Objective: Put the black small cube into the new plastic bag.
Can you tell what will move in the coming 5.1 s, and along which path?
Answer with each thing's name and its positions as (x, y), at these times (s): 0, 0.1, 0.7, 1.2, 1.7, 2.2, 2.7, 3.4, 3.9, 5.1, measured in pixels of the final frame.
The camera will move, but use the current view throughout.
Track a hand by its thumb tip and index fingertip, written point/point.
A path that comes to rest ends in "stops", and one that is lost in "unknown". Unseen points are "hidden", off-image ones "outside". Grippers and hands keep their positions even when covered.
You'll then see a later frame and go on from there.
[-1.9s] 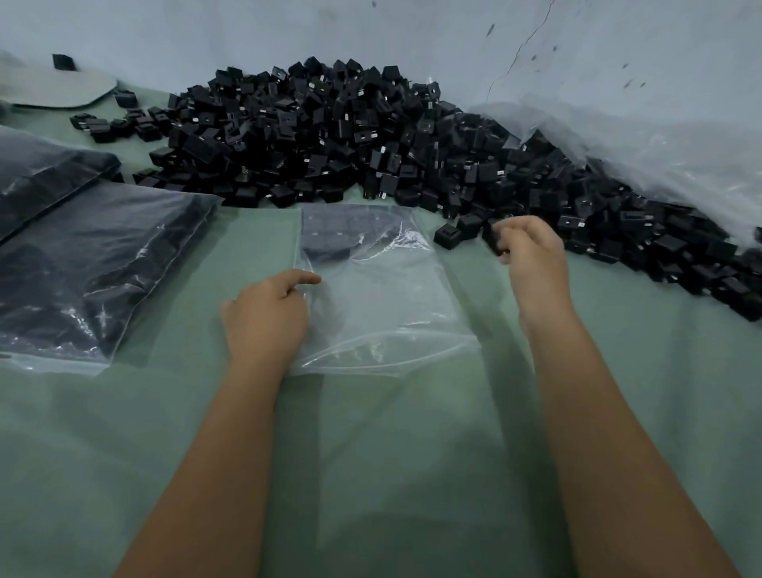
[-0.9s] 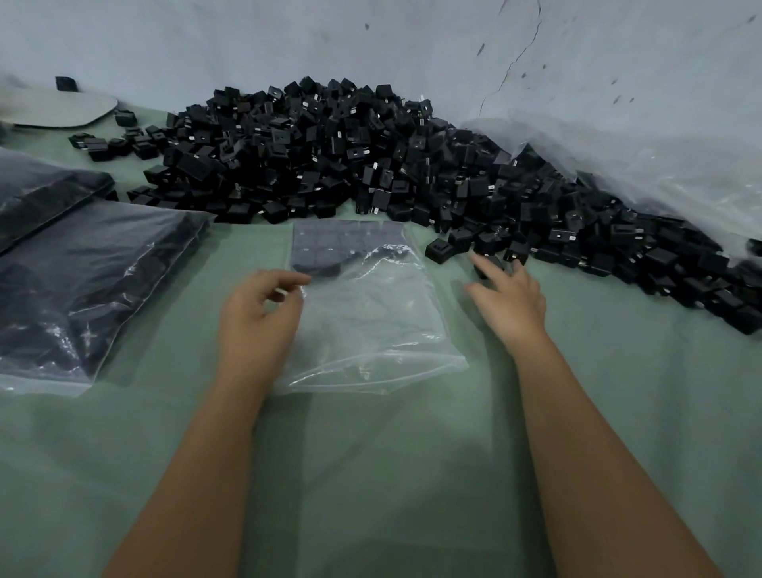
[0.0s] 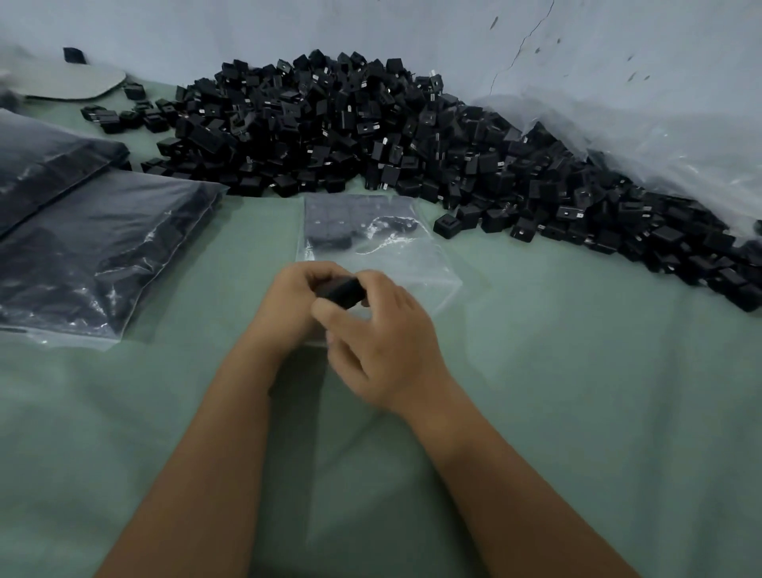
black cube charger: (344, 292) (363, 288) (376, 281) (375, 258) (358, 238) hidden hidden hidden hidden hidden
black cube charger: (448, 225) (448, 225) (448, 225) (448, 225) (448, 225) (448, 225) (444, 227) (481, 267) (453, 272) (380, 289)
left hand: (349, 302)/(359, 296) (347, 275)/(349, 280) (286, 241)/(311, 259) (280, 244)/(304, 259) (287, 245)/(310, 260) (294, 248)/(317, 263) (364, 304)/(372, 294) (373, 288)/(374, 289) (381, 312)/(378, 315) (284, 239)/(317, 251)
right hand: (337, 327)/(321, 297) (353, 319)/(346, 294) (355, 314)/(358, 305) (351, 293)/(368, 284) (337, 264)/(351, 241) (338, 282)/(343, 241) (447, 175)/(428, 190) (474, 262)/(486, 235) (436, 275)/(466, 237) (355, 320)/(364, 331)

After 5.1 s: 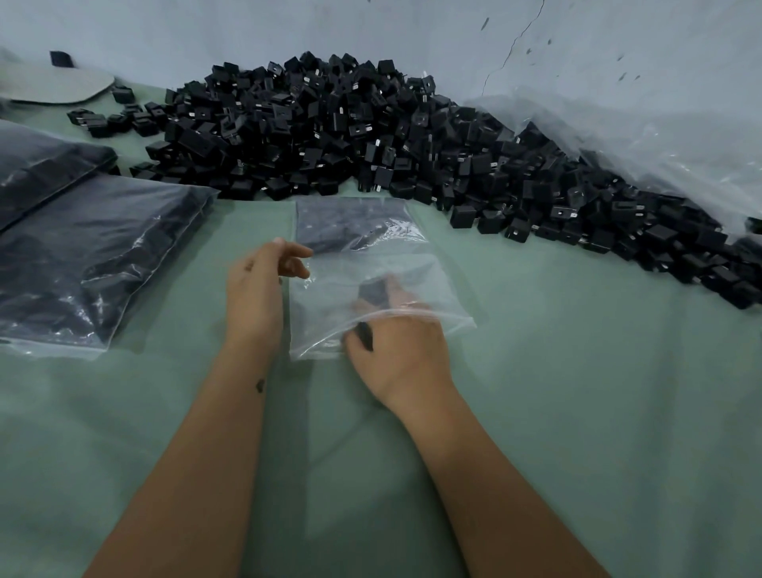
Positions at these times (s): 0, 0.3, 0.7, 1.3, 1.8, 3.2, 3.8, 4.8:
black cube charger: (375, 292) (380, 290) (391, 256) (382, 243) hidden hidden hidden hidden
black cube charger: (462, 217) (462, 217) (462, 217) (462, 217) (462, 217) (501, 263) (483, 285) (375, 305)
left hand: (276, 243)/(309, 255) (281, 251)/(306, 260) (291, 259)/(312, 266) (296, 264)/(317, 268) (326, 295)/(352, 279) (320, 270)/(339, 261) (391, 334)/(386, 270) (365, 274)/(368, 273)
right hand: (349, 324)/(358, 335) (367, 319)/(379, 345) (360, 288)/(386, 269) (359, 269)/(377, 255) (343, 322)/(344, 334) (502, 258)/(501, 247) (473, 287)/(491, 268) (381, 327)/(371, 310)

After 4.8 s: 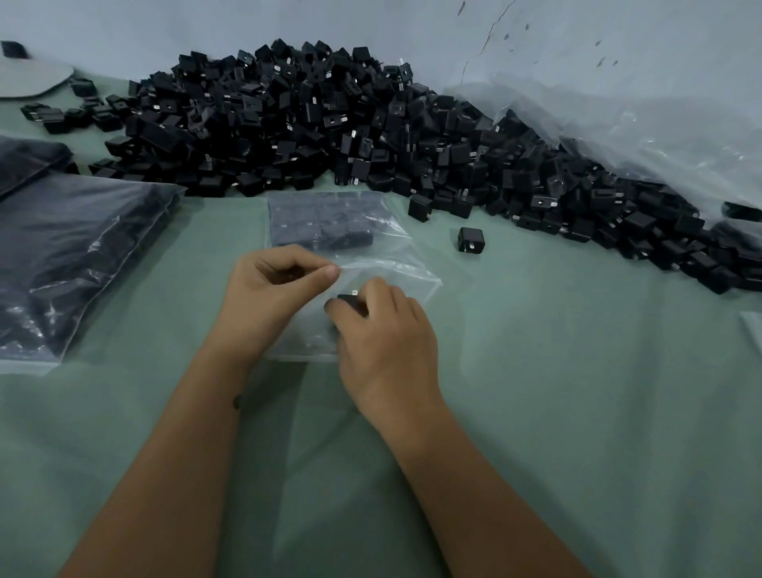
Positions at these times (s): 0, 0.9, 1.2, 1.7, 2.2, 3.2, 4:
black cube charger: (348, 305) (382, 283) (379, 257) (386, 240) (383, 224) stops
left hand: (337, 272)/(340, 271) (284, 258)/(300, 259) (268, 275)/(275, 257) (262, 285)/(285, 263) (261, 290)/(287, 267) (303, 260)/(310, 235) (355, 330)/(348, 273)
right hand: (357, 327)/(346, 309) (347, 323)/(365, 297) (343, 299)/(375, 261) (346, 274)/(371, 257) (336, 284)/(346, 283) (378, 253)/(378, 232) (451, 253)/(457, 230)

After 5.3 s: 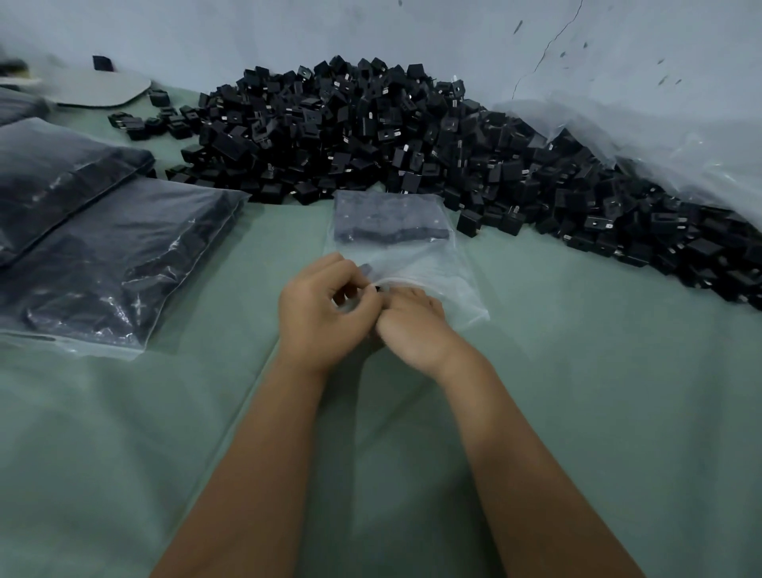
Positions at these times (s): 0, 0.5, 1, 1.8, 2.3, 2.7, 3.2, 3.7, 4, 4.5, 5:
clear zip plastic bag: (399, 256) (396, 261) (396, 258) (384, 267) (384, 267) (384, 267) (384, 267) (395, 271) (397, 277) (396, 286) (391, 284)
black cube charger: (364, 277) (353, 262) (343, 250) stops
bunch of black cube chargers: hidden hidden (650, 221) (650, 221) (590, 218) (589, 262) stops
black cube charger: hidden hidden hidden hidden hidden hidden (613, 280) (535, 294) (522, 304) (518, 307) (494, 284)
left hand: (367, 286)/(362, 295) (371, 295)/(362, 306) (369, 300)/(362, 308) (528, 201)/(521, 187) (531, 171)/(521, 164) (592, 217)/(589, 209) (431, 254)/(455, 257) (406, 309)/(422, 308) (403, 316)/(417, 316) (461, 368)/(453, 334) (431, 343)/(439, 330)

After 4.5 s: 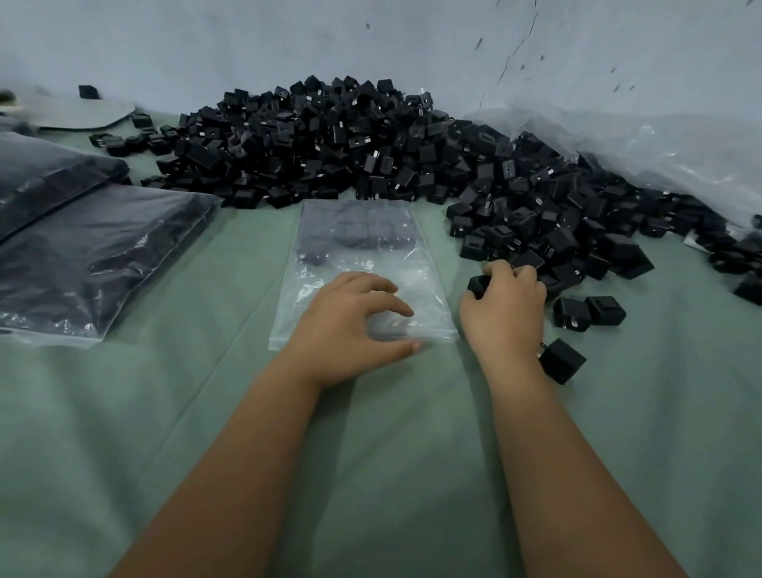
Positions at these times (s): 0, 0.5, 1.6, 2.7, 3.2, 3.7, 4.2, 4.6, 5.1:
black cube charger: (481, 287) (446, 257) (366, 303) (349, 273) (333, 254) stops
black cube charger: hidden hidden (499, 280) (499, 280) (499, 280) (492, 268) (479, 261) (372, 304) (354, 316)
left hand: (421, 342)/(415, 313) (395, 324)/(402, 311) (271, 209)/(302, 223) (291, 258)/(294, 238) (307, 250)/(299, 240) (298, 251)/(302, 232) (398, 317)/(397, 290) (366, 307)/(379, 308) (361, 281)/(362, 290)
right hand: (477, 291)/(489, 267) (451, 245)/(442, 237) (363, 310)/(376, 313) (349, 300)/(348, 304) (323, 275)/(328, 283) (487, 258)/(476, 237) (465, 267)/(480, 236) (356, 314)/(359, 296) (368, 308)/(352, 301)

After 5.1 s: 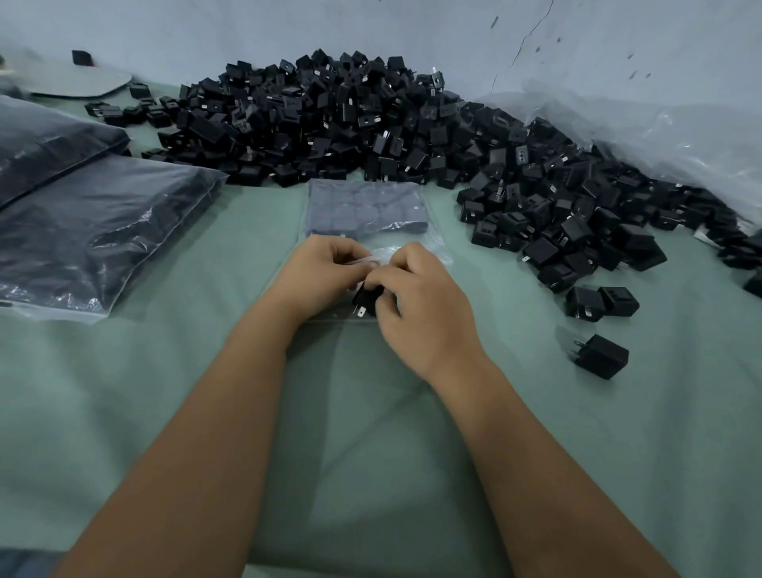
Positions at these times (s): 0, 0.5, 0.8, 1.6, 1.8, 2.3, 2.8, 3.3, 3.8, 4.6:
black cube charger: (367, 299) (370, 295) (374, 289) (383, 252) (380, 242) (361, 231) (361, 231) (367, 227) hidden hidden
left hand: (373, 263)/(374, 273) (375, 259)/(374, 265) (375, 257)/(372, 262) (260, 195)/(296, 204) (270, 199)/(304, 206) (299, 219)/(319, 223) (328, 222)/(332, 221) (303, 216)/(320, 218) (315, 224)/(332, 228) (322, 236)/(338, 242)
right hand: (382, 291)/(366, 284) (383, 293)/(366, 280) (360, 301)/(364, 304) (365, 285)/(370, 268) (348, 268)/(360, 263) (359, 292)/(364, 308) (356, 325)/(362, 311) (351, 259)/(355, 258) (380, 297)/(388, 311) (484, 266)/(507, 239)

